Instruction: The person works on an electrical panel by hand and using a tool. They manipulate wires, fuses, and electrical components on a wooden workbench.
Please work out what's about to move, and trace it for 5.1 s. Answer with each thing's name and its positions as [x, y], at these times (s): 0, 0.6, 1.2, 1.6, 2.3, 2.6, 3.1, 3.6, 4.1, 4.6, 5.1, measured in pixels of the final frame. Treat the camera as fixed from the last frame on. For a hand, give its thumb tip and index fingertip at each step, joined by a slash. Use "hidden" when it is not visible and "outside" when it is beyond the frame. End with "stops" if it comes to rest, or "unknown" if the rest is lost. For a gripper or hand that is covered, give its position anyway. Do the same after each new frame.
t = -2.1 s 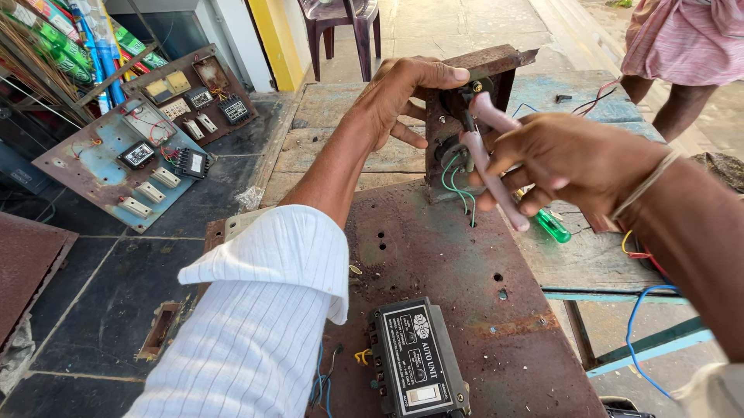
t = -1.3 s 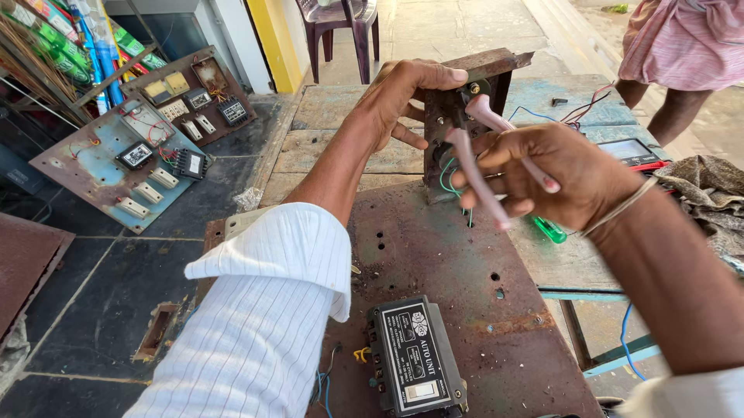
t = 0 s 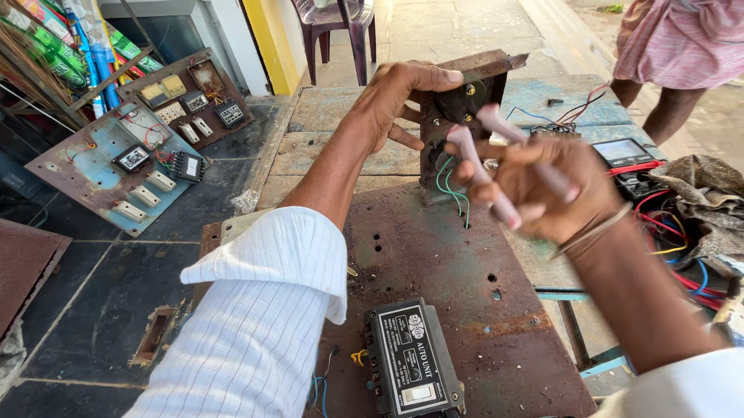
pink-handled pliers: [480, 135] [479, 133] [477, 133] [475, 142] [480, 133] [473, 137] [482, 134] [532, 138] [537, 124] stops
right hand: [498, 161]/[455, 145] [496, 161]/[484, 179] [486, 150]/[476, 157] [494, 163]/[460, 137] [483, 166]/[467, 145] [498, 140]/[469, 129] [491, 165]/[470, 146] [556, 171]/[520, 167] [539, 167]/[523, 175] [530, 162]/[536, 167] [541, 163]/[561, 161]

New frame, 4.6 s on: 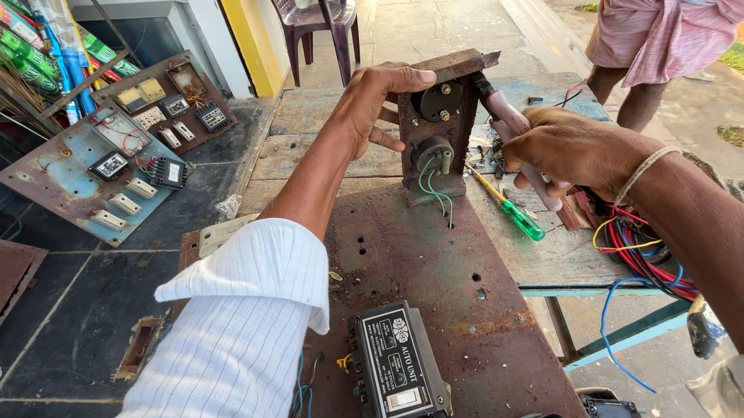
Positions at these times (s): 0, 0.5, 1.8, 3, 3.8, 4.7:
right hand: [504, 159]/[510, 163] [515, 159]/[534, 157] [503, 152]/[488, 167] [506, 162]/[521, 145] [521, 132]/[494, 129] [532, 155]/[548, 127]

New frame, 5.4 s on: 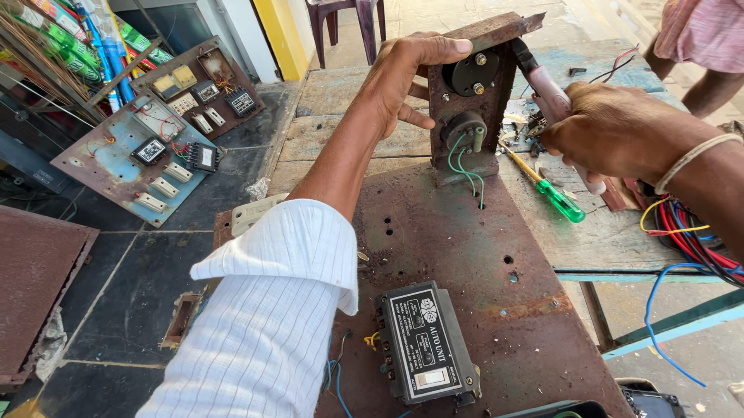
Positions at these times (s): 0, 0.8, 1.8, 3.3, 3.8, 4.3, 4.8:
pink-handled pliers: [551, 96] [562, 87] [565, 83] [553, 92] [555, 78] stops
left hand: [458, 54]/[453, 47] [459, 58]/[450, 40] [460, 55]/[450, 41] [467, 43]/[459, 62] [462, 39]/[457, 55] [466, 39]/[461, 62] [463, 40]/[457, 64]
right hand: [549, 140]/[574, 136] [569, 122]/[597, 106] [571, 127]/[594, 77] [554, 133]/[558, 145] [554, 111]/[597, 94] [550, 96]/[620, 68] [543, 91]/[625, 67]

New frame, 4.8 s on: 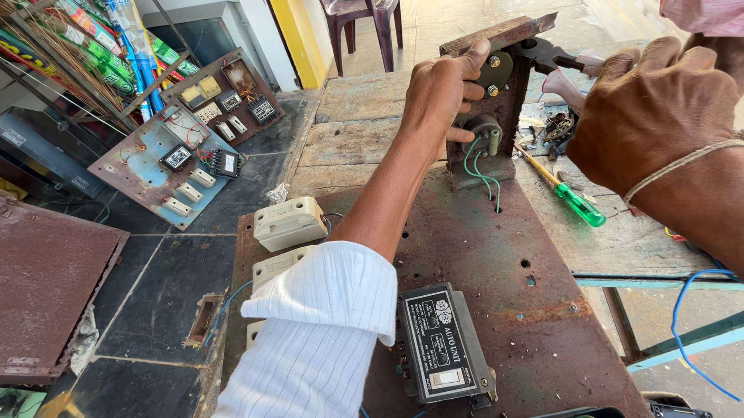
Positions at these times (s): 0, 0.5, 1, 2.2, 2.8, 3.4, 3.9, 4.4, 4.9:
pink-handled pliers: [579, 80] [583, 77] [573, 89] [572, 87] [566, 94] [569, 88] [568, 93] [578, 85] [572, 95]
right hand: [562, 96]/[649, 70] [589, 98]/[660, 54] [580, 97]/[585, 118] [578, 111]/[584, 123] [578, 126]/[598, 114] [589, 102]/[627, 98] [596, 156]/[589, 144] [581, 99]/[636, 88] [604, 162]/[566, 139]

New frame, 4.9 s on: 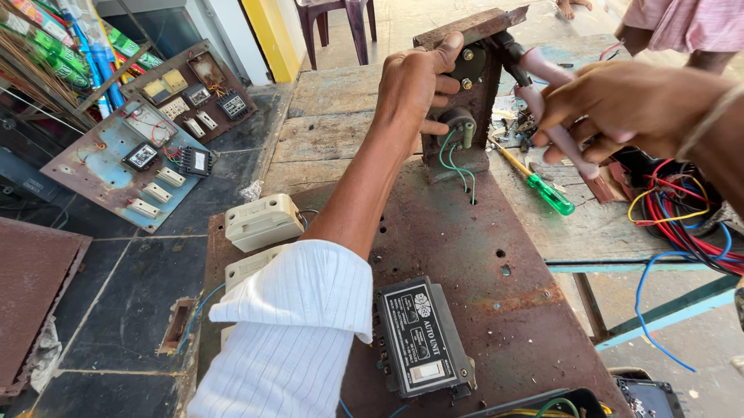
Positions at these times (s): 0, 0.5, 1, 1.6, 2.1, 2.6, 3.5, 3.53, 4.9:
pink-handled pliers: [541, 86] [545, 73] [547, 68] [546, 72] [545, 76] [544, 101] [528, 129] stops
left hand: [454, 42]/[447, 63] [451, 41]/[445, 58] [452, 41]/[448, 58] [452, 40]/[447, 59] [455, 39]/[450, 56] [455, 45]/[449, 67] [456, 45]/[449, 61] [457, 45]/[450, 64] [461, 42]/[436, 77]
right hand: [573, 152]/[536, 130] [535, 96]/[595, 80] [541, 87]/[607, 43] [533, 94]/[603, 63] [570, 122]/[583, 104] [563, 113]/[529, 134] [531, 168]/[565, 134] [530, 167]/[566, 133] [527, 171]/[553, 157]

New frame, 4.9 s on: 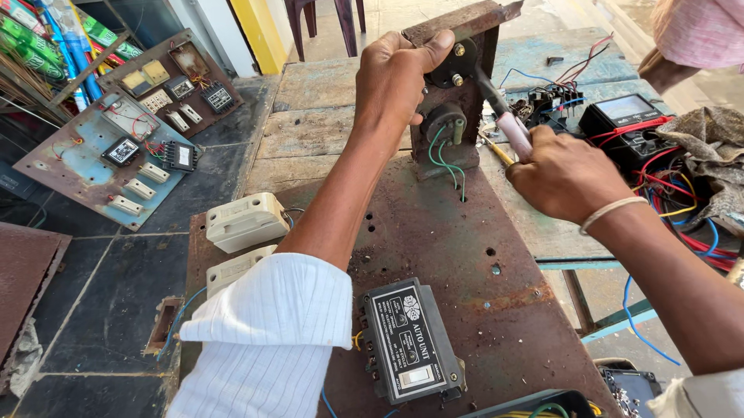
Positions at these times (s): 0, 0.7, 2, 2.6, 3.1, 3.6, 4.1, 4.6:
pink-handled pliers: [513, 128] [511, 129] [472, 163] [466, 159] [460, 166] [461, 163] [467, 159] [468, 158]
left hand: [447, 36]/[422, 72] [445, 37]/[422, 70] [446, 39]/[414, 65] [451, 52]/[407, 45] [452, 53]/[410, 40] [452, 48]/[408, 45] [453, 56]/[415, 46] [455, 58]/[414, 45]
right hand: [514, 169]/[540, 154] [526, 157]/[559, 136] [466, 207]/[473, 201] [465, 198]/[491, 166] [454, 194]/[463, 184] [464, 204]/[479, 192] [467, 200]/[486, 166] [468, 201]/[497, 166]

